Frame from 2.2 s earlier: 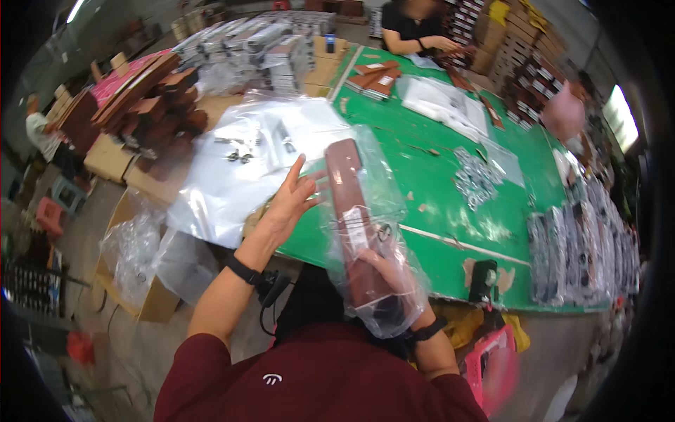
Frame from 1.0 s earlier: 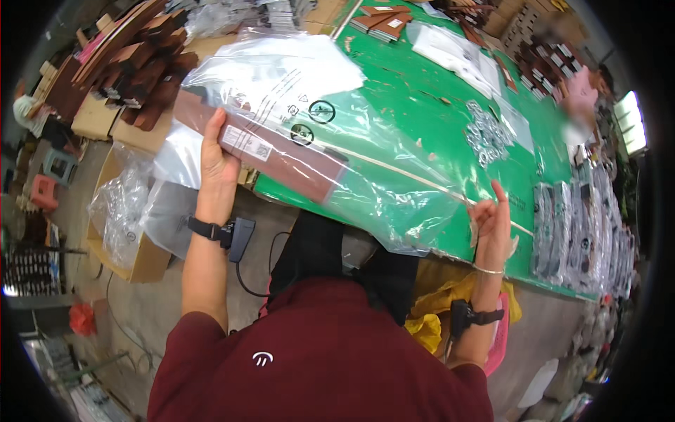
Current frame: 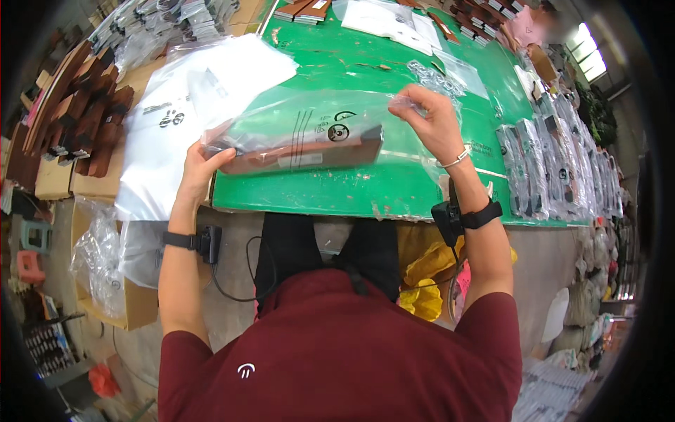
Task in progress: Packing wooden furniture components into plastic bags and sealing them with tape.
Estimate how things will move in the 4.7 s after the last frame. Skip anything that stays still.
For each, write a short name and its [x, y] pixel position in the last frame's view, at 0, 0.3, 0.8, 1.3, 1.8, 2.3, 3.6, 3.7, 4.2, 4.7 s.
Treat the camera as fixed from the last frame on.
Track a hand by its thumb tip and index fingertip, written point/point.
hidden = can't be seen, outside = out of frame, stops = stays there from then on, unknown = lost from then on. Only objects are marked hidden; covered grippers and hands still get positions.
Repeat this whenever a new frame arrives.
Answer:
brown wooden slat bundle: [295, 152] [307, 141] [311, 148] [299, 147] [295, 141] [299, 143] stops
clear printed plastic bag: [316, 135] [323, 167] [332, 181] [315, 176] [314, 176] [320, 178] [327, 168] [328, 167] [337, 169] [317, 170]
small packet of metal washers: hidden hidden hidden hidden hidden hidden [462, 159] [458, 158] [426, 154] hidden
left hand: [231, 154]/[228, 129] [243, 165]/[251, 155] [222, 183]/[242, 175] [319, 199]/[338, 189] [357, 175]/[367, 161] [370, 168]/[367, 162] [404, 160]/[412, 155] [404, 158]/[408, 156] [420, 146]/[420, 142] [418, 160]/[422, 155]
right hand: [394, 111]/[396, 108] [389, 185]/[389, 183] [369, 180]/[370, 153] [361, 173]/[358, 151] [384, 164]/[385, 145] [387, 171]/[390, 149] [452, 164]/[454, 154] [448, 164]/[450, 153] [425, 149]/[418, 144] [378, 183]/[372, 183]

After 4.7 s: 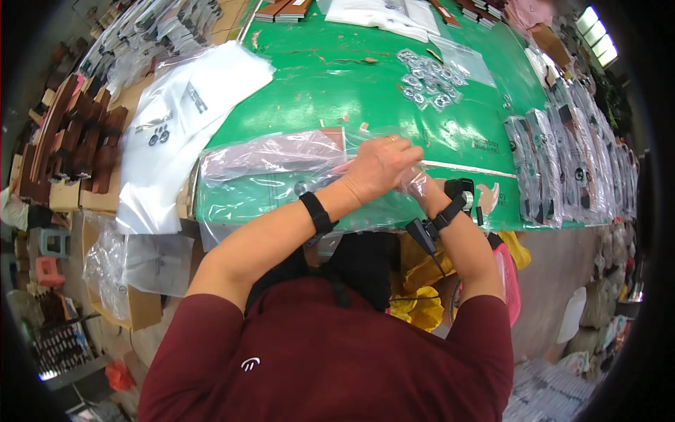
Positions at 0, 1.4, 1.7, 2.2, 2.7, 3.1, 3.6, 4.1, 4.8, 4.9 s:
clear printed plastic bag: [301, 179] [310, 172] [313, 176] [308, 175] [314, 173] [309, 180] [284, 178] stops
left hand: [409, 165]/[414, 159] [321, 203]/[341, 188] [314, 202]/[330, 188] [322, 200]/[343, 184] [324, 198]/[346, 183] [327, 203]/[349, 187] [329, 199]/[342, 181] [292, 163]/[296, 155] [309, 153]/[305, 138] [308, 158]/[304, 139]
right hand: [369, 190]/[364, 189] [408, 171]/[425, 148] [331, 174]/[351, 144] [362, 152]/[385, 133] [393, 142]/[402, 140] [389, 133]/[389, 132] [301, 158]/[310, 144] [304, 152]/[310, 146] [307, 236]/[308, 207] [329, 233]/[329, 205]

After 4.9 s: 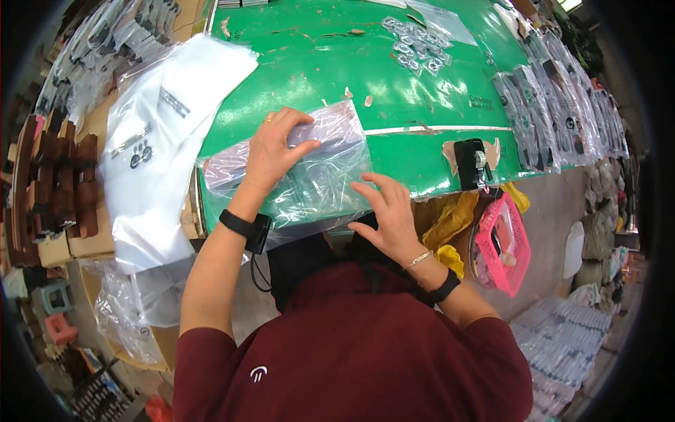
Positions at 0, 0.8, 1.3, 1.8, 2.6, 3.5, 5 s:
clear printed plastic bag: [293, 172] [299, 166] [301, 173] [289, 165] [275, 160] [279, 150] [278, 148]
left hand: [316, 144]/[307, 124] [295, 152]/[298, 123] [304, 154]/[310, 128] [305, 162]/[309, 137] [237, 220]/[235, 197] [323, 155]/[324, 111] [313, 109]/[305, 120]
right hand: [355, 217]/[353, 189] [354, 183]/[371, 154] [373, 170]/[356, 151] [365, 147]/[353, 140] [353, 126]/[339, 112] [353, 134]/[344, 119] [337, 113]/[347, 118]

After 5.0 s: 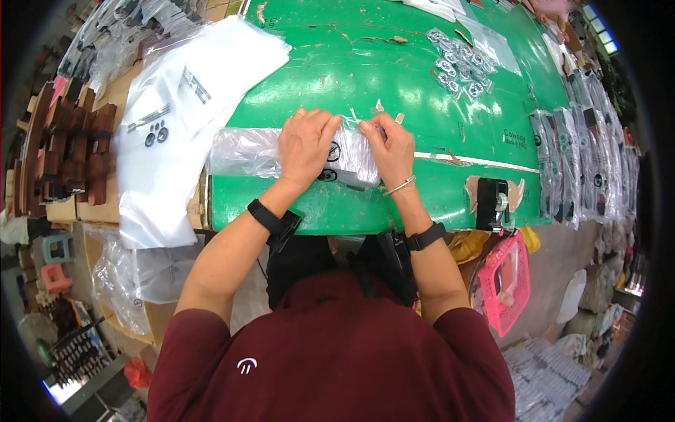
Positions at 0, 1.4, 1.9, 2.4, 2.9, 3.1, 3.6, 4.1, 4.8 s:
brown wooden slat bundle: [297, 153] [323, 177] [321, 179] [330, 186] [373, 192] [374, 191] [373, 195] [370, 204] [366, 202]
clear printed plastic bag: [295, 154] [319, 180] [318, 183] [329, 188] [372, 194] [373, 194] [372, 197] [369, 207] [366, 205]
left hand: [338, 120]/[328, 129] [363, 177]/[378, 150] [354, 176]/[388, 170] [366, 187]/[388, 170] [406, 193]/[430, 181] [408, 192]/[431, 180] [405, 196]/[427, 183] [408, 204]/[433, 195] [412, 210]/[437, 201]
right hand: [363, 127]/[372, 134] [393, 174]/[396, 161] [398, 168]/[391, 149] [470, 210]/[490, 200] [479, 203]/[496, 200] [488, 205]/[500, 201] [478, 229]/[479, 230] [453, 207]/[452, 205] [444, 195]/[457, 186]

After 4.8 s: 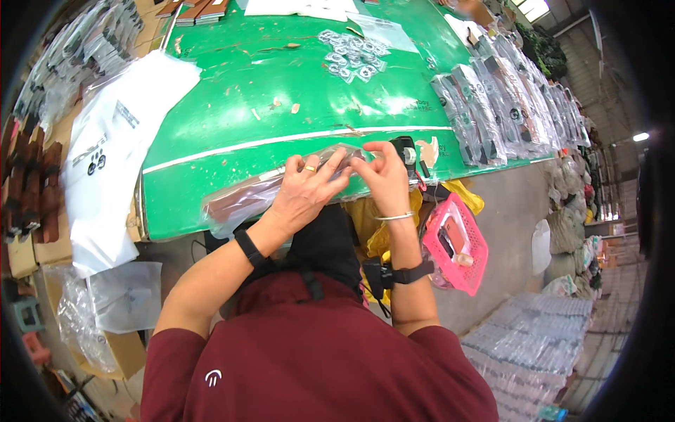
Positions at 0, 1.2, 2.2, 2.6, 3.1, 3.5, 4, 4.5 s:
brown wooden slat bundle: [285, 185] [285, 166] [268, 160] [272, 165] [280, 158] [293, 163] [291, 157] [300, 154]
clear printed plastic bag: [285, 188] [286, 168] [269, 163] [272, 165] [280, 158] [293, 164] [291, 158] [300, 155]
left hand: [329, 182]/[350, 168] [331, 164]/[337, 138] [217, 178]/[220, 151] [209, 158]/[213, 161] [231, 180]/[230, 185] [251, 200]/[249, 197] [236, 193]/[217, 168] [248, 192]/[238, 179]
right hand: [357, 162]/[369, 153] [366, 159]/[383, 136] [329, 163]/[321, 118] [333, 168]/[329, 125] [344, 142]/[333, 110] [362, 167]/[357, 140] [404, 182]/[427, 165] [416, 173]/[432, 164]

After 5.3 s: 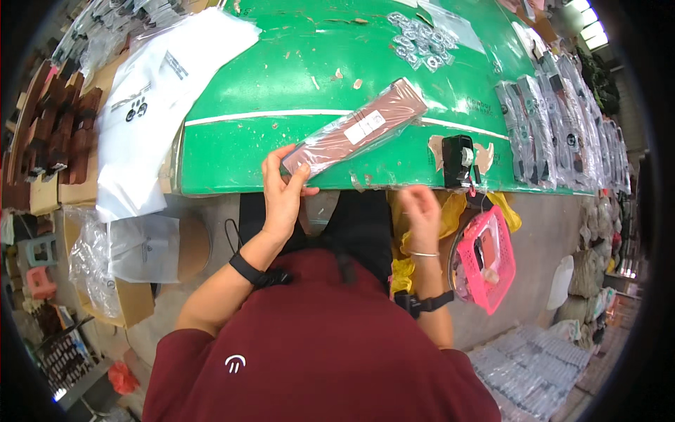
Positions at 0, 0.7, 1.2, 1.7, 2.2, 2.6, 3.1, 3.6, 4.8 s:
left hand: [306, 168]/[293, 149] [314, 168]/[301, 140] [313, 169]/[314, 153] [308, 168]/[311, 155] [295, 168]/[301, 153] [348, 155]/[350, 106] [354, 150]/[365, 103] [348, 141]/[361, 103] [358, 140]/[385, 116]
right hand: [402, 194]/[404, 192] [321, 157]/[329, 161] [328, 162]/[334, 158] [329, 180]/[342, 177] [322, 176]/[331, 176] [452, 182]/[472, 180] [452, 171]/[464, 171] [459, 201]/[460, 195] [378, 132]/[379, 137]

